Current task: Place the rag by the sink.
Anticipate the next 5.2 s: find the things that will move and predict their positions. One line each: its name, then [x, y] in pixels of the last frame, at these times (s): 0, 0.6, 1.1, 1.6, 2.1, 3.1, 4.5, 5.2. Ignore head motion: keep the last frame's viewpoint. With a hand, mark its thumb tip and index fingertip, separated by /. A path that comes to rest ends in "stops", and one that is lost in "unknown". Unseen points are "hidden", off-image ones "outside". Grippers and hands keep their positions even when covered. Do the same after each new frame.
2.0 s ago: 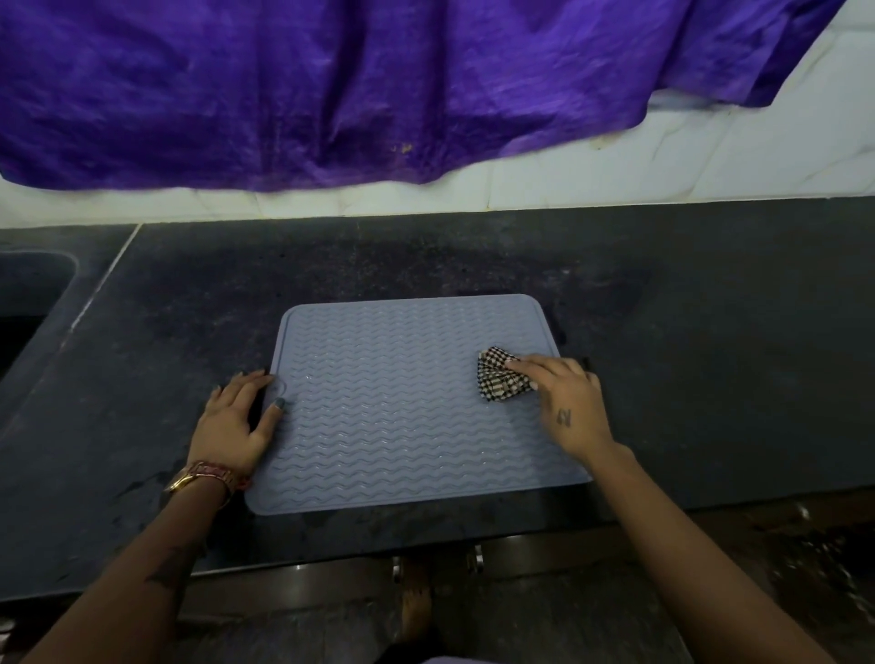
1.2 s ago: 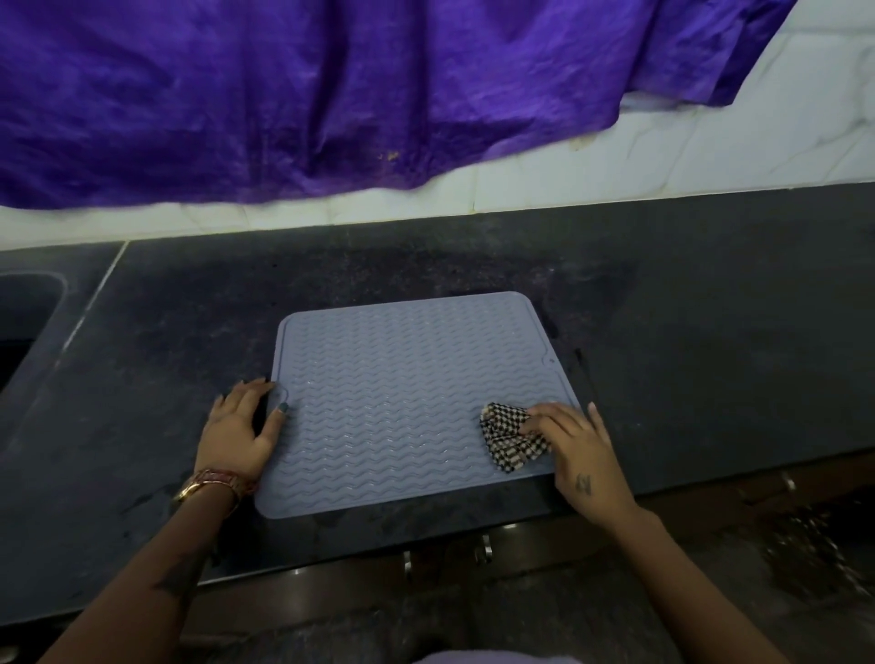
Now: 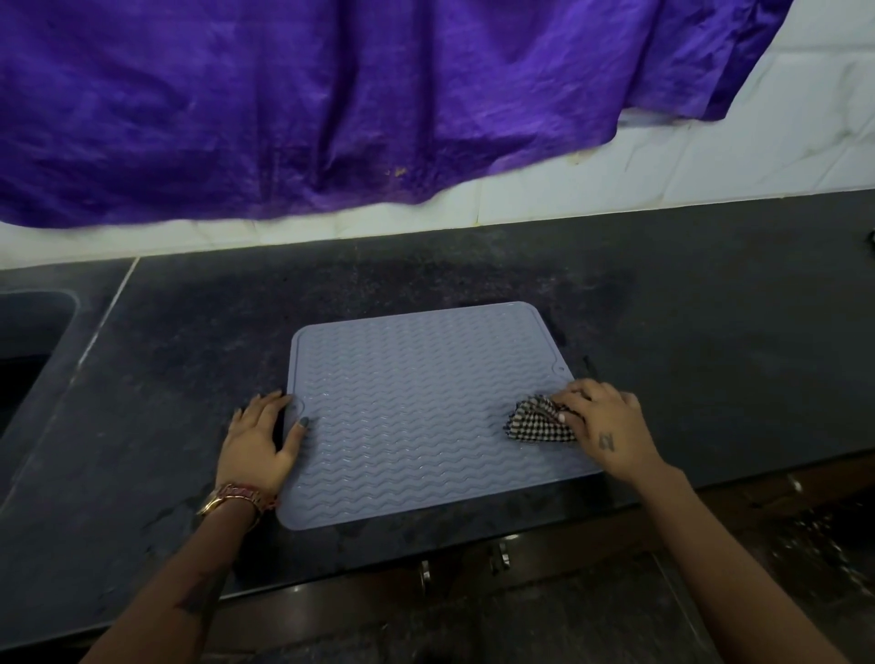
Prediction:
black-and-white checkered rag: [541, 422] [522, 438] [513, 404] [518, 444] [492, 476] [438, 451] [364, 449] [328, 509]
right hand: [563, 409]/[549, 391] [537, 443]/[516, 415] [547, 410]/[511, 387] [551, 458]/[516, 431] [520, 498]/[488, 467] [462, 457]/[437, 434] [390, 463]/[360, 437] [356, 521]/[324, 495]

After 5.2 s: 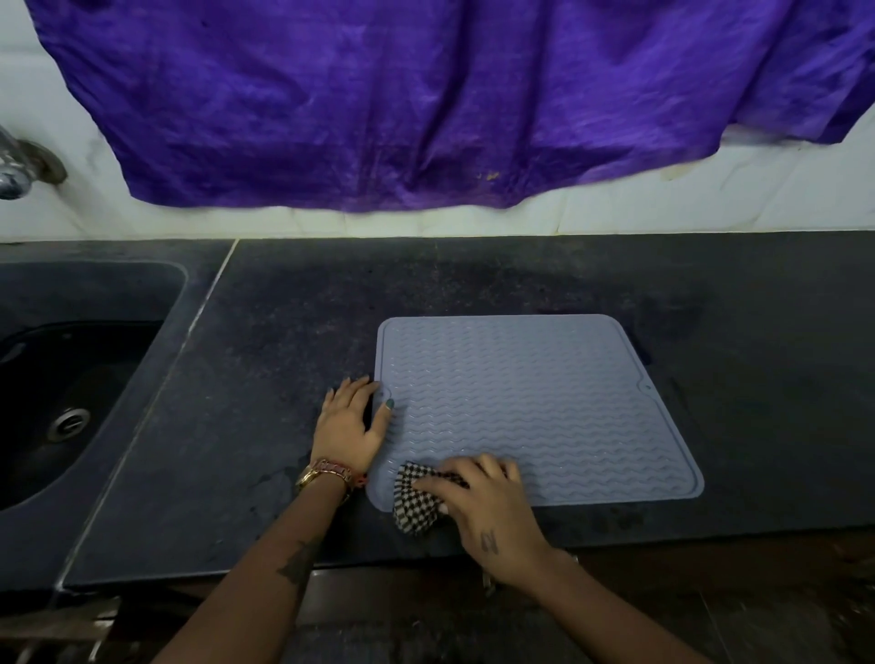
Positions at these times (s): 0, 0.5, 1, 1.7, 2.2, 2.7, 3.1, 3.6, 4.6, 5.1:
black-and-white checkered rag: [418, 496] [382, 491] [392, 405] [393, 347] [432, 323] [453, 328] [450, 369] [449, 430] [530, 443] [524, 379]
left hand: [387, 401]/[378, 380] [367, 394]/[377, 379] [365, 392]/[374, 375] [374, 397]/[369, 374] [375, 395]/[372, 376] [375, 398]/[372, 380] [378, 399]/[375, 381] [383, 400]/[377, 382] [396, 409]/[380, 376] [398, 407]/[381, 378]
right hand: [443, 512]/[417, 481] [406, 503]/[376, 477] [418, 412]/[394, 391] [412, 348]/[392, 330] [456, 322]/[433, 301] [482, 331]/[456, 313] [479, 373]/[453, 355] [474, 447]/[451, 424] [564, 454]/[537, 432] [556, 386]/[532, 366]

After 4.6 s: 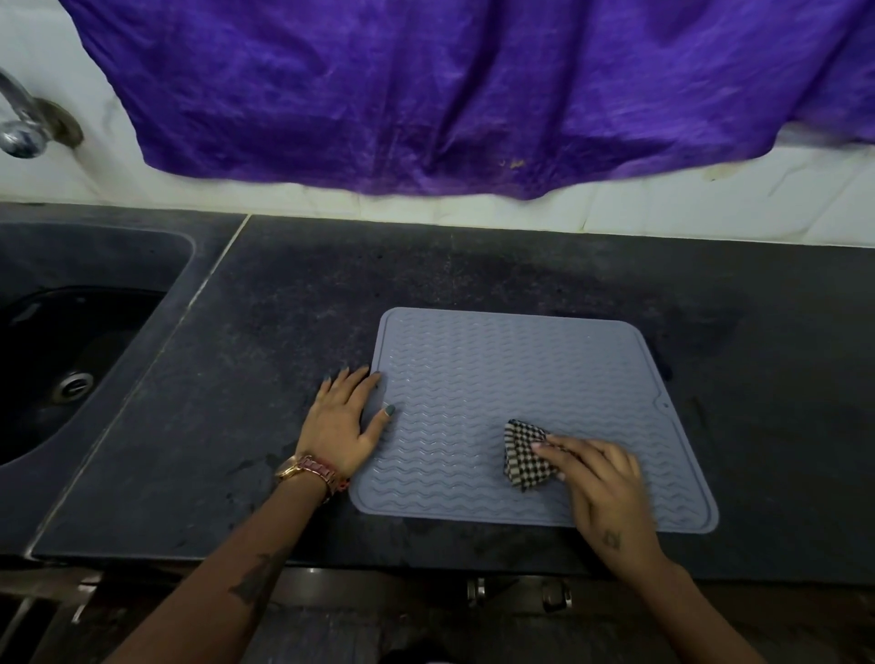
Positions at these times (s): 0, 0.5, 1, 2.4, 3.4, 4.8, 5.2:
black-and-white checkered rag: [528, 455] [530, 383] [527, 347] [578, 339] [570, 455] [615, 352] [594, 326]
right hand: [563, 471]/[537, 444] [563, 395]/[539, 371] [559, 357]/[528, 331] [605, 359]/[588, 330] [600, 485]/[579, 449] [647, 376]/[629, 348] [625, 343]/[610, 320]

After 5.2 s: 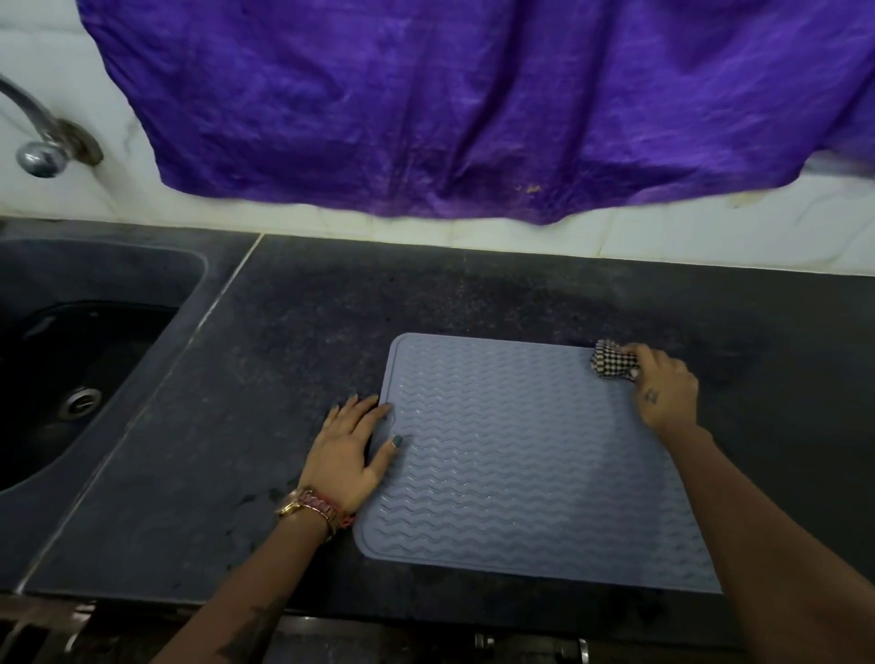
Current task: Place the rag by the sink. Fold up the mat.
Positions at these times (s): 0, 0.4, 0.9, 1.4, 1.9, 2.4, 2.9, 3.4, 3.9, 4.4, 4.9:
black-and-white checkered rag: [614, 360] [592, 340] [377, 382] [205, 352] [67, 315] [6, 265] outside outside stops
left hand: [395, 436]/[388, 399] [396, 438]/[387, 399] [328, 389]/[319, 363] [188, 352]/[183, 339] [2, 308]/[13, 297] outside outside outside outside [117, 212]/[99, 191] [344, 315]/[327, 288]
right hand: [646, 377]/[630, 352] [599, 352]/[607, 337] [370, 375]/[367, 370] [205, 352]/[195, 338] [15, 311]/[22, 309] outside outside outside outside [153, 193]/[145, 190] [401, 290]/[395, 284]

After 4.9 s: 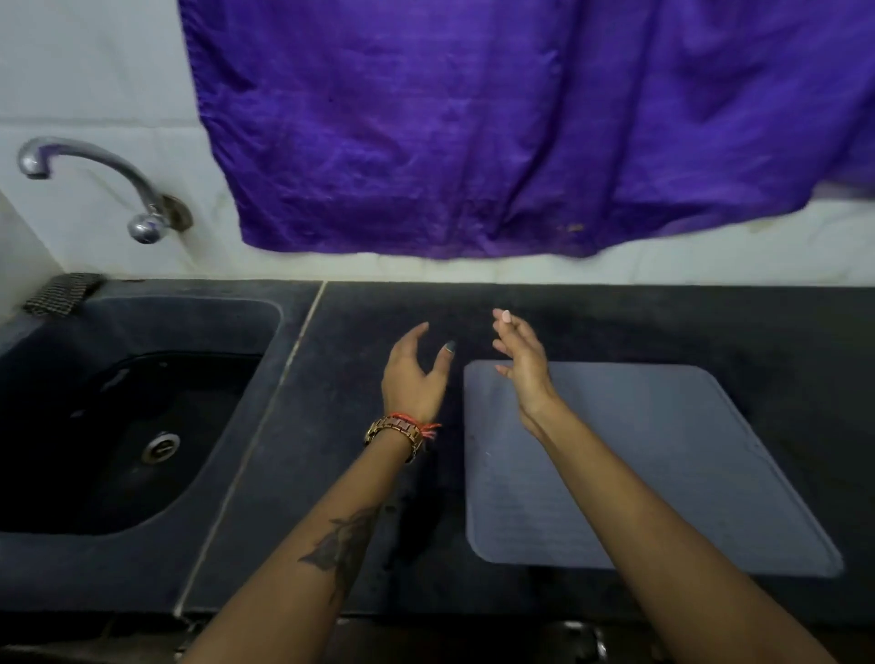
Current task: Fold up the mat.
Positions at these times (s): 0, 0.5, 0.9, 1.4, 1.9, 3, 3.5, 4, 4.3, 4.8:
gray silicone drying mat: [626, 456] [626, 456] [626, 456] [593, 460] [551, 454] [545, 452] [490, 425] [403, 435] [386, 437] [388, 439]
left hand: [449, 343]/[426, 321] [555, 405]/[528, 382] [511, 427]/[476, 405] [476, 428]/[470, 422] [474, 424]/[476, 417] [481, 419]/[477, 410] [427, 440]/[407, 419] [363, 479]/[324, 476] [357, 489]/[316, 494] [358, 489]/[310, 465]
right hand: [499, 318]/[491, 314] [699, 399]/[681, 398] [745, 451]/[778, 440] [741, 428]/[746, 438] [513, 427]/[514, 416] [595, 452]/[599, 435] [537, 405]/[526, 381] [432, 373]/[410, 358] [409, 370]/[389, 358] [416, 419]/[409, 400]

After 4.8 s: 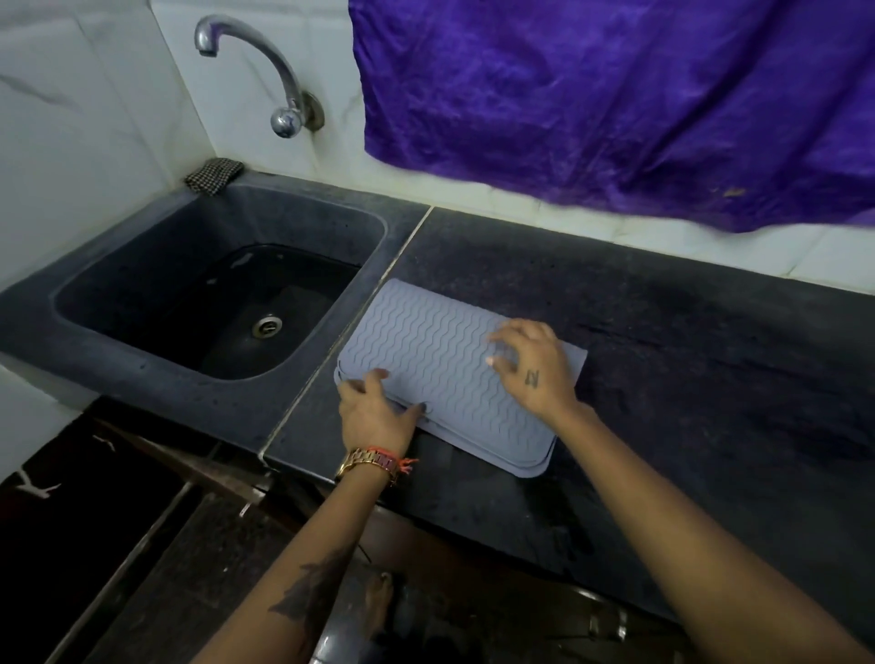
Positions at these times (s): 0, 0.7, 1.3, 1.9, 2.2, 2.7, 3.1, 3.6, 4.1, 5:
gray silicone drying mat: [458, 372] [459, 366] [463, 345] [482, 331] [484, 344] [475, 338] [465, 333] [462, 334] [460, 330] [448, 320]
left hand: [422, 406]/[384, 372] [430, 413]/[431, 397] [432, 258]/[448, 249] [462, 233]/[454, 224] [444, 246]/[443, 249] [427, 239]/[420, 246] [414, 240]/[407, 249] [417, 242]/[403, 248] [387, 274]/[377, 280] [342, 352]/[341, 351]
right hand: [492, 358]/[489, 339] [463, 403]/[466, 405] [537, 245]/[536, 246] [557, 231]/[556, 235] [570, 284]/[588, 266] [569, 271]/[575, 276] [554, 266]/[559, 269] [549, 271]/[562, 271] [543, 321]/[558, 319] [532, 423]/[544, 414]

